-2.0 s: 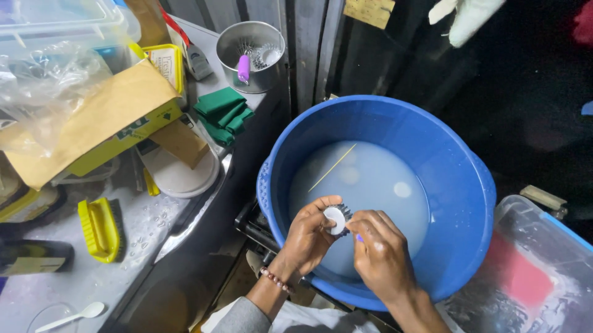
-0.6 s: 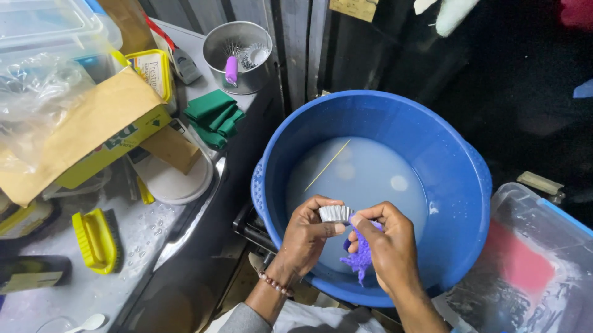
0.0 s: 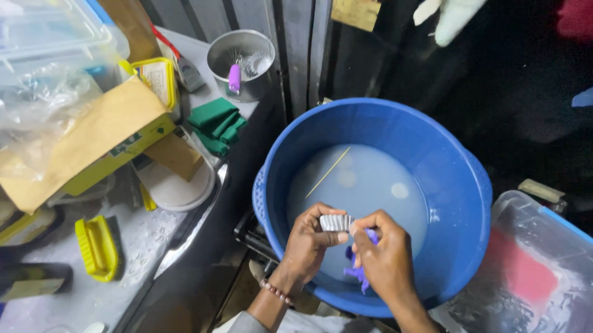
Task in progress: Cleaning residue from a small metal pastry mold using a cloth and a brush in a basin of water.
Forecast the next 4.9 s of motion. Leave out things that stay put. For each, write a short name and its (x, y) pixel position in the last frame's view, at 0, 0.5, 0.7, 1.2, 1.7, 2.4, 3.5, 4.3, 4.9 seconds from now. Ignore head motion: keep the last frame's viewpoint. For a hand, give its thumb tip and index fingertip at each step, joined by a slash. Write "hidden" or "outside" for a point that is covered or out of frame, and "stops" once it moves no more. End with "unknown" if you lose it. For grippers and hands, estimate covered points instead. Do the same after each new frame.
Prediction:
small fluted metal pastry mold: (335, 223) (337, 220) (339, 221) (349, 230) (341, 233) (346, 229) stops
purple scrubbing cloth: (361, 257) (362, 252) (366, 250) (380, 257) (372, 262) (383, 248) (368, 252) stops
left hand: (348, 239)/(341, 218) (346, 232)/(342, 210) (358, 226)/(356, 215) (374, 236)/(370, 227) (364, 236)/(361, 243) (353, 227)/(347, 222) (357, 237)/(352, 224) (360, 239)/(354, 228) (359, 238)/(355, 229)
right hand: (353, 228)/(356, 232) (357, 214)/(362, 217) (357, 216)/(361, 219) (367, 224)/(374, 227) (363, 218)/(363, 215) (389, 215)/(386, 218) (365, 229)/(367, 233) stops

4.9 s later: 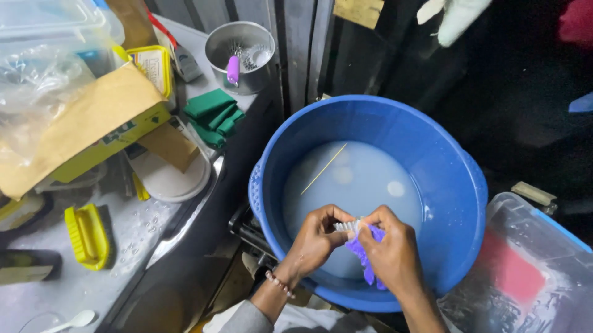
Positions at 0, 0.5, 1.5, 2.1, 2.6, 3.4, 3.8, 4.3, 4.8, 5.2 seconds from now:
small fluted metal pastry mold: (347, 228) (347, 229) (355, 226) (351, 229) (354, 227) (356, 223) (356, 226) (358, 220) stops
purple scrubbing cloth: (365, 250) (363, 245) (366, 242) (365, 238) (367, 241) (369, 243) (368, 246) (380, 248) (365, 244) (362, 241)
left hand: (357, 234)/(352, 225) (360, 240)/(356, 227) (355, 237)/(359, 231) (355, 238)/(363, 233) (355, 235)/(361, 231) (357, 234)/(365, 228) (357, 240)/(367, 235) (359, 233)/(361, 228) stops
right hand: (365, 228)/(368, 230) (365, 225)/(367, 228) (372, 225)/(370, 225) (369, 220)/(370, 220) (372, 225)/(372, 227) (374, 226)/(372, 226) (371, 221)/(370, 223) (378, 221)/(376, 224) (369, 226)/(365, 227) (372, 227)/(371, 222)

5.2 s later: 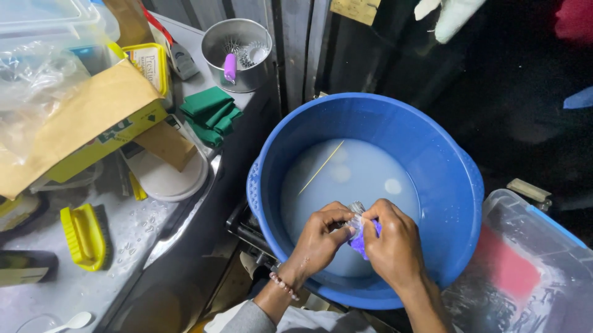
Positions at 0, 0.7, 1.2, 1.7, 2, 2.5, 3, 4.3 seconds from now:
purple scrubbing cloth: (360, 237) (361, 240) (381, 245) (362, 237) (355, 246) (369, 238) (370, 228) (369, 228)
left hand: (354, 230)/(359, 226) (351, 237)/(363, 234) (350, 230)/(352, 221) (359, 230)/(354, 223) (361, 221)/(355, 219) (357, 220)/(356, 217) (357, 221)/(359, 220) (354, 219)/(355, 214)
right hand: (371, 223)/(369, 219) (367, 221)/(366, 219) (380, 210)/(388, 208) (371, 216)/(372, 214) (360, 223)/(359, 220) (365, 220)/(359, 212) (363, 219)/(363, 219) (363, 217)/(360, 213)

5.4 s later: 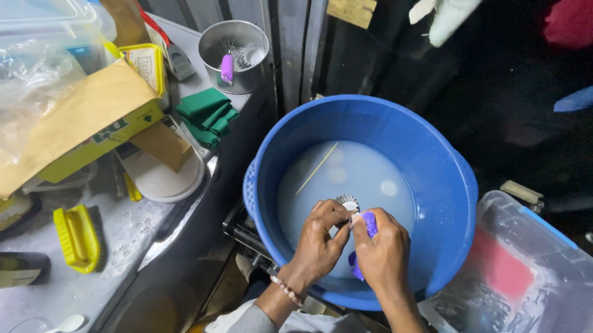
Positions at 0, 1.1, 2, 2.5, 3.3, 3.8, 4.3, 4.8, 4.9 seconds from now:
small fluted metal pastry mold: (347, 205) (345, 218) (346, 217) (348, 220) (345, 218) (348, 222) (342, 219) (342, 222) (343, 224)
purple scrubbing cloth: (366, 231) (370, 247) (366, 251) (366, 246) (365, 251) (367, 242) (373, 248) (371, 257) (370, 257)
left hand: (350, 224)/(357, 217) (349, 228)/(346, 220) (354, 228)/(351, 219) (352, 231)/(351, 222) (352, 228)/(350, 218) (356, 234)/(350, 224) (346, 229)/(347, 209) (358, 232)/(356, 212) (362, 234)/(356, 221)
right hand: (360, 220)/(363, 226) (363, 216)/(363, 222) (363, 214)/(365, 216) (367, 220)/(365, 217) (367, 217)/(364, 216) (365, 208)/(366, 206) (370, 215)/(379, 213) (358, 221)/(376, 221) (357, 218)/(376, 227)

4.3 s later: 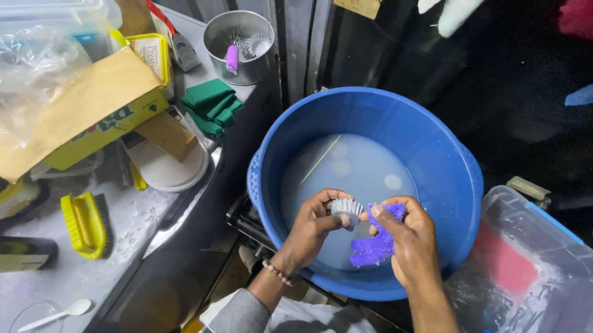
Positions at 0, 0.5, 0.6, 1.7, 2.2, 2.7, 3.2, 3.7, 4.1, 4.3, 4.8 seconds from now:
purple scrubbing cloth: (376, 240) (374, 249) (373, 249) (362, 249) (357, 239) (357, 230) (360, 251) (368, 244) (373, 232) (368, 229) (369, 248)
left hand: (349, 221)/(351, 201) (362, 224)/(360, 204) (366, 226)/(359, 214) (354, 220)/(346, 206) (343, 224)/(346, 208) (345, 219)/(349, 206) (354, 216)/(347, 200) (365, 214)/(371, 211) (362, 210)/(361, 212) (360, 210)/(359, 212) (356, 212)/(355, 211)
right hand: (374, 208)/(383, 206) (362, 213)/(380, 214) (361, 210)/(379, 220) (358, 213)/(355, 217) (358, 214)/(360, 219) (356, 210)/(358, 215) (359, 215)/(365, 216) (369, 218)/(368, 218) (362, 229)/(363, 213) (355, 231)/(364, 211) (374, 216)/(370, 207)

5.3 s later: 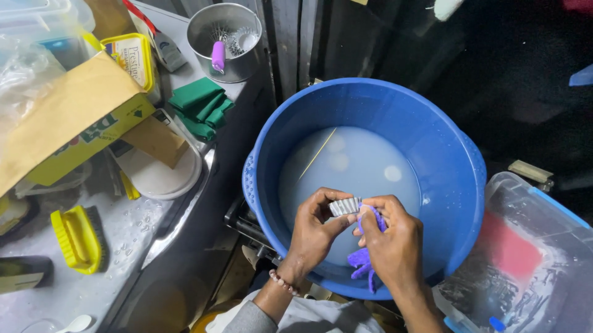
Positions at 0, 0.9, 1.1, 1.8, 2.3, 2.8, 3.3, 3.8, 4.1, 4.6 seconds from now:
purple scrubbing cloth: (365, 246) (372, 244) (375, 248) (378, 246) (370, 244) (380, 247) (375, 247) (368, 248) (376, 249) (373, 238)
left hand: (357, 216)/(350, 200) (359, 220)/(352, 207) (362, 223)/(355, 209) (341, 212)/(349, 192) (339, 220)/(349, 197) (361, 215)/(358, 211) (356, 222)/(371, 210) (352, 212)/(360, 211) (357, 209)/(364, 208) (352, 222)/(349, 202)
right hand: (366, 209)/(363, 205) (364, 214)/(361, 213) (368, 205)/(369, 207) (365, 205)/(369, 202) (360, 214)/(354, 211) (363, 208)/(371, 212) (367, 222)/(372, 222) (357, 225)/(363, 222) (366, 220)/(367, 213) (373, 213)/(362, 210)

